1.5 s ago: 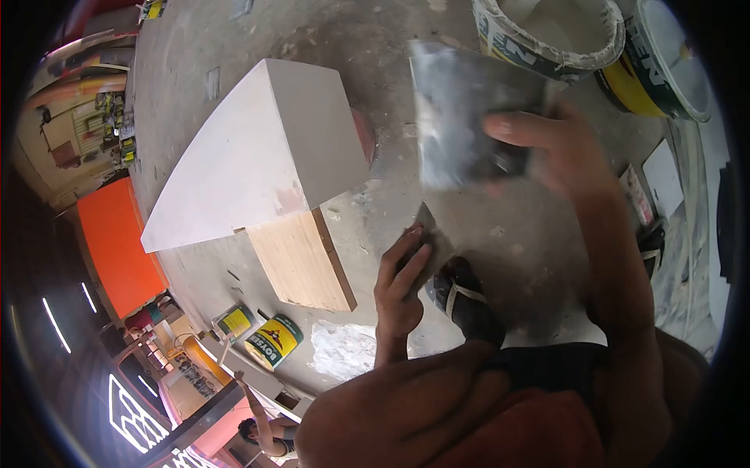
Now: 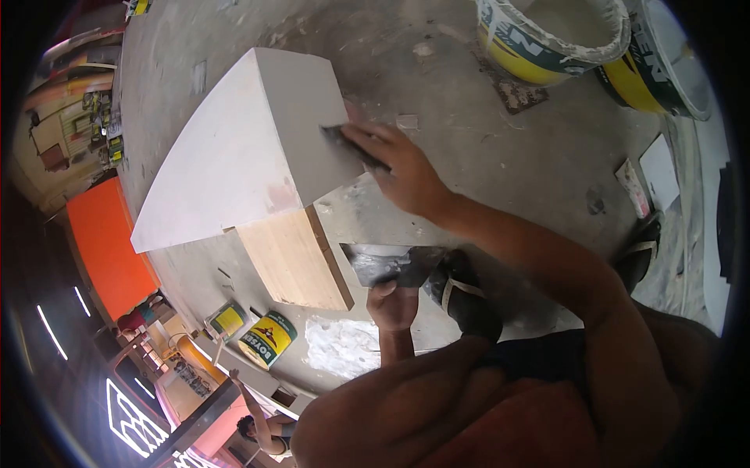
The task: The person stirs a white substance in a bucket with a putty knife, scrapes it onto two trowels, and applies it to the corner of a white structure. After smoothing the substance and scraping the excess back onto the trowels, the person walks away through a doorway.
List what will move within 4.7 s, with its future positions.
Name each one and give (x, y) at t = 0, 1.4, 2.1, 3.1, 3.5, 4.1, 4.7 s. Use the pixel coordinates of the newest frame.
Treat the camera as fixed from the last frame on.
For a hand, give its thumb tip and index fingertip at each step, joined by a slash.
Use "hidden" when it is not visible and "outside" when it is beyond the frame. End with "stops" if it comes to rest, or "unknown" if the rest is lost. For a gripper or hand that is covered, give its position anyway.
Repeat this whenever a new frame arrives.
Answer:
wide metal scraper blade: (354, 147) (341, 149) (409, 179) (372, 227) (405, 228) (291, 98) (418, 206)
wide metal scraper blade: (393, 264) (415, 293) (391, 272) (404, 302) (389, 264) (403, 312) (403, 296)
left hand: (391, 285)/(386, 250) (374, 284)/(393, 252) (363, 277)/(377, 241) (363, 290)/(388, 276) (345, 267)/(371, 236) (372, 314)/(386, 293) (360, 291)/(387, 254)
right hand: (377, 168)/(351, 131) (369, 162)/(332, 127) (441, 197)/(399, 184) (417, 229)/(370, 214) (427, 263)/(397, 235) (327, 123)/(285, 83) (430, 228)/(402, 189)

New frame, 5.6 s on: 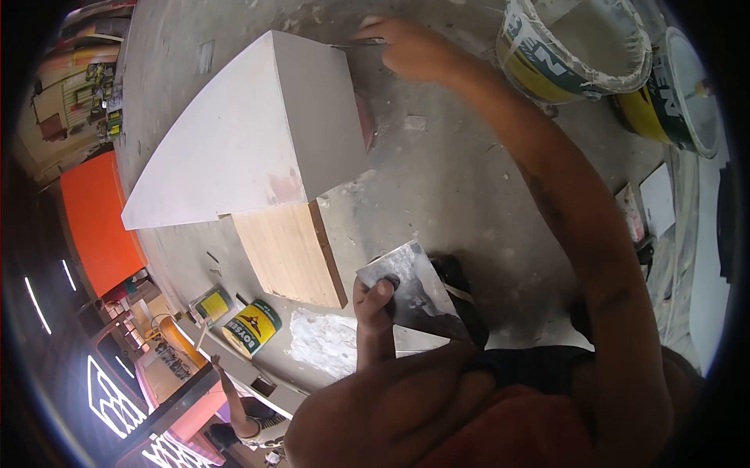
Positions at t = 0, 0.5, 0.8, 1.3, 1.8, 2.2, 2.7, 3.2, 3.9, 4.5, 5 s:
wide metal scraper blade: (361, 42) (481, 233) (523, 196) (560, 82) hidden hidden hidden hidden hidden hidden hidden
wide metal scraper blade: (414, 292) (401, 264) (412, 284) (288, 297) hidden hidden hidden hidden hidden hidden hidden
left hand: (377, 286)/(387, 251) (357, 245)/(387, 226) (369, 266)/(397, 217) (196, 310)/(220, 248) unknown
right hand: (390, 50)/(357, 37) (438, 168)/(440, 146) (503, 178)/(526, 169) (597, 144)/(587, 68) unknown

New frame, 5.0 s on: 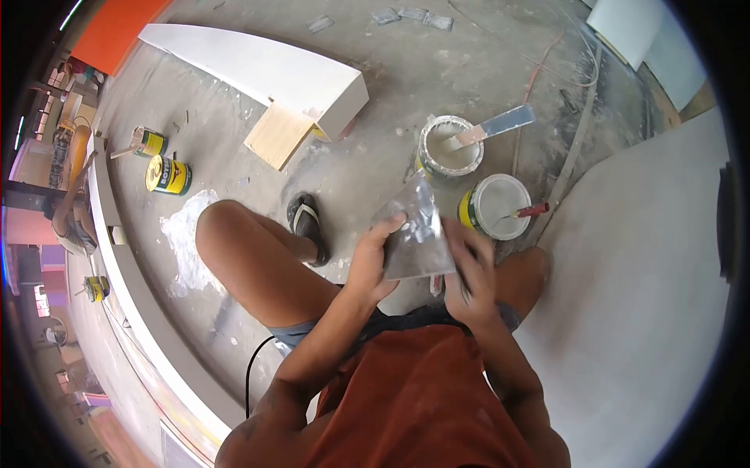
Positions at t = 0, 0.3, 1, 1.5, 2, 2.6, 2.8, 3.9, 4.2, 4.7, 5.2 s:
wide metal scraper blade: (458, 267) (476, 232) (488, 229) (479, 257) (483, 247) (487, 235) (485, 238) (474, 252) (548, 230) (474, 239) (453, 218)
wide metal scraper blade: (416, 234) (423, 244) (425, 254) (428, 256) (442, 264) (428, 245) (450, 273) (436, 235) (432, 252) (410, 230) (403, 232)
left hand: (390, 215)/(406, 212) (404, 228)/(416, 224) (407, 239)/(416, 233) (412, 241)/(423, 238) (427, 244)/(434, 238) (414, 232)/(427, 230) (444, 258)/(447, 245) (428, 236)/(425, 237) (427, 249)/(429, 247) (392, 225)/(399, 227) (397, 232)/(393, 229)
right hand: (444, 267)/(449, 238) (472, 247)/(476, 221) (481, 246)/(486, 231) (455, 264)/(472, 243) (450, 258)/(468, 234) (474, 250)/(500, 234) (459, 254)/(455, 233) (493, 248)/(487, 236) (558, 240)/(558, 222) (474, 253)/(474, 229) (459, 228)/(461, 213)

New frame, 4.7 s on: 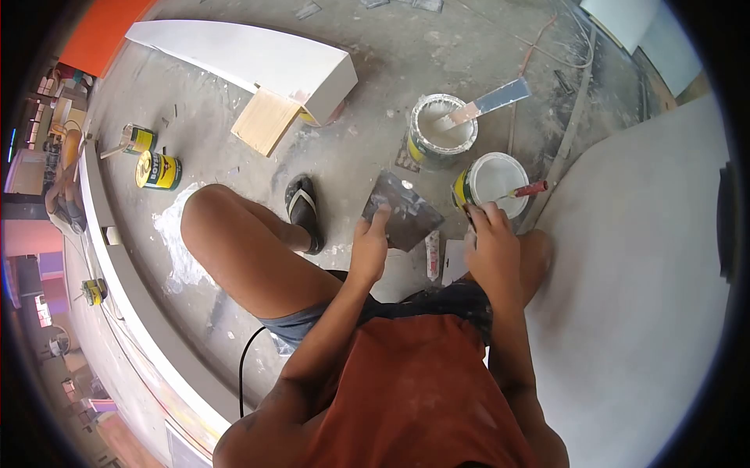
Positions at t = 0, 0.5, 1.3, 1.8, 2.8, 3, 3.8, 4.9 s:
wide metal scraper blade: (471, 218) (447, 196) (398, 186) (397, 219) hidden hidden hidden hidden
wide metal scraper blade: (403, 211) (395, 213) (392, 218) (393, 238) outside outside outside outside
yellow and green bucket of white putty: (493, 185) (493, 185) (493, 185) (481, 177) (265, 401) (272, 434) outside outside
red-handled putty knife: (526, 191) (526, 191) (526, 191) (518, 183) (248, 380) (244, 417) outside outside
left hand: (383, 206)/(391, 209) (389, 213)/(385, 210) (370, 204)/(375, 198) (364, 209)/(385, 212) outside/(252, 464) outside outside outside
right hand: (472, 233)/(471, 208) (455, 207)/(457, 191) (536, 201)/(533, 212) (506, 204)/(501, 210) (295, 381)/(298, 354) (281, 413)/(266, 378) outside outside

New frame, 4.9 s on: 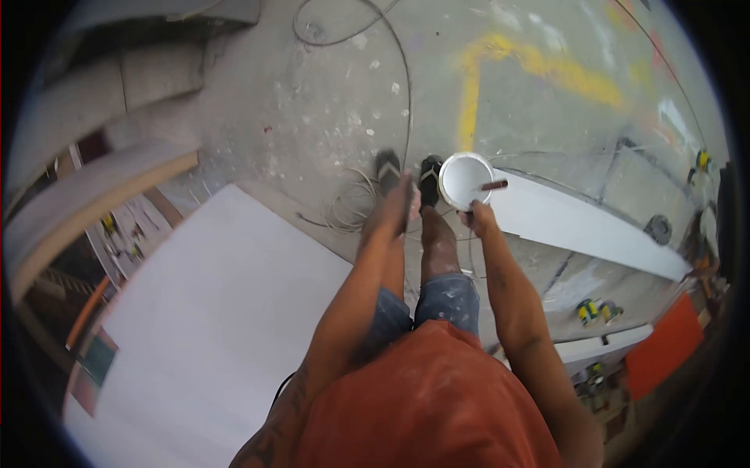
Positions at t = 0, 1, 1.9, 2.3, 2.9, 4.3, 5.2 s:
wide metal scraper blade: hidden hidden (492, 164) (498, 155) (500, 140) (481, 140) (436, 177)
wide metal scraper blade: (405, 205) (441, 85) (496, 166) (501, 156) (504, 142) (484, 142) (436, 175)
yellow and green bucket of white putty: (466, 181) (463, 203) (443, 240) (443, 240) (443, 238) (396, 280) (382, 274)
red-handled putty knife: (491, 186) (465, 217) (447, 256) (439, 257) (442, 257) (383, 299) (365, 288)
left hand: (405, 173)/(416, 195) (462, 92)/(458, 87) (495, 188)/(502, 208) (505, 180)/(511, 202) (508, 166)/(514, 172) (475, 156)/(485, 150) (445, 189)/(447, 184)
right hand: (471, 203)/(467, 202) (450, 215)/(452, 213) (454, 262)/(449, 258) (445, 266)/(444, 261) (449, 267)/(450, 262) (381, 283)/(382, 280) (420, 208)/(421, 204)

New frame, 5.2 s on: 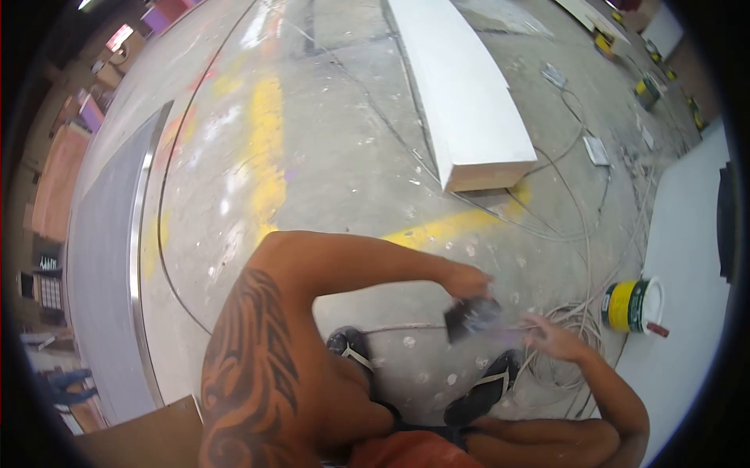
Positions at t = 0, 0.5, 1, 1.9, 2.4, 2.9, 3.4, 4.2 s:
wide metal scraper blade: (475, 318) (498, 357) (568, 343) hidden hidden hidden hidden hidden
wide metal scraper blade: (471, 318) (496, 358) (566, 345) hidden hidden hidden hidden hidden
left hand: (489, 298)/(482, 290) (492, 331)/(485, 328) (425, 300)/(423, 290) (451, 415)/(449, 413) unknown
right hand: (531, 332)/(527, 323) (514, 352)/(515, 343) (554, 323)/(559, 313) (545, 349)/(549, 350) unknown

